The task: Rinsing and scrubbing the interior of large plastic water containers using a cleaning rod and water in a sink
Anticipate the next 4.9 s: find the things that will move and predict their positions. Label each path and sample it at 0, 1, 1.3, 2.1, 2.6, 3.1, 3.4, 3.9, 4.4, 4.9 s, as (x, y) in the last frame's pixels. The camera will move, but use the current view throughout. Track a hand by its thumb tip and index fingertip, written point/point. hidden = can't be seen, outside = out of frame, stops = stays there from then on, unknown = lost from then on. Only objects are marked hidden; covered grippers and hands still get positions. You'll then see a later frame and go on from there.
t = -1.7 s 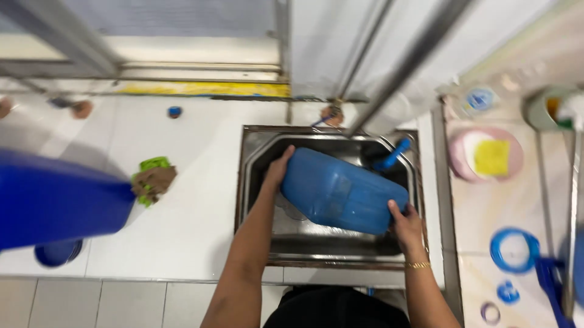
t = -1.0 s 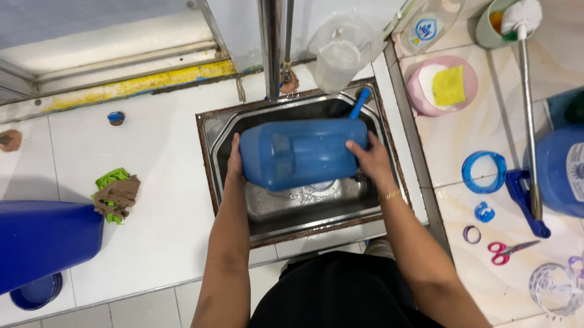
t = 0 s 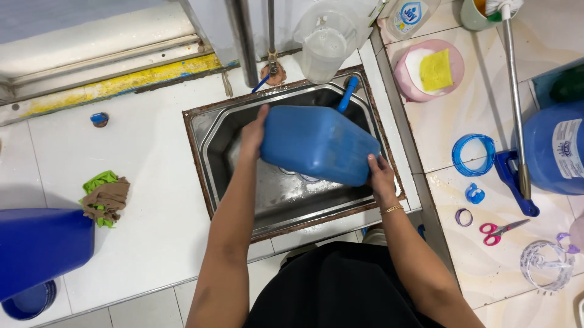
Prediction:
light blue plastic water jug: (318, 144) (304, 152) (302, 160) (315, 170) (200, 161) (119, 138) (113, 146) stops
dark blue jug cap: (310, 178) (310, 178) (310, 178) (310, 178) (310, 178) (310, 178) (310, 178) (306, 166) (267, 175) (254, 179)
left hand: (268, 104)/(266, 122) (209, 170)/(220, 166) (207, 201)/(224, 194) (227, 225)/(232, 210) (252, 193)/(204, 170) (192, 132)/(140, 104) (170, 181)/(130, 182) (265, 230)/(253, 225) (260, 155)/(254, 169) (245, 157)/(252, 167)
right hand: (363, 151)/(374, 154) (350, 127)/(360, 107) (344, 132)/(352, 119) (357, 130)/(362, 116) (351, 164)/(352, 145) (372, 186)/(371, 173) (375, 180)/(381, 181) (303, 176)/(315, 146) (267, 190)/(268, 153) (249, 121)/(243, 87)

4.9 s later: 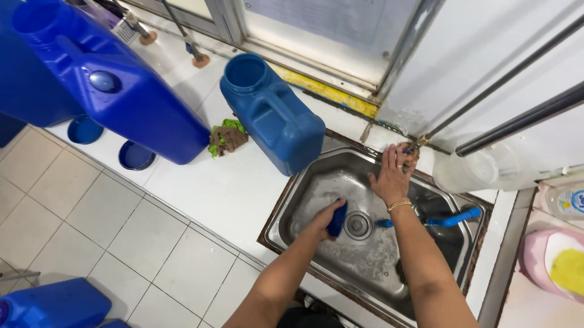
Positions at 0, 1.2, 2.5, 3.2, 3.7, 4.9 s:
dark blue jug cap: (337, 220) (372, 198) (368, 209) (364, 204) (365, 205) (318, 227)
blue valve lever: (404, 151) (395, 159) stops
left hand: (346, 198)/(336, 209) (368, 191)/(373, 195) (367, 213)/(367, 210) (363, 213)/(361, 201) (367, 211)/(359, 206) (318, 235)/(308, 228)
right hand: (368, 175)/(386, 150) (356, 194)/(358, 205) (368, 197)/(367, 208) (375, 189)/(376, 202) (365, 183)/(366, 194) (370, 184)/(361, 188)

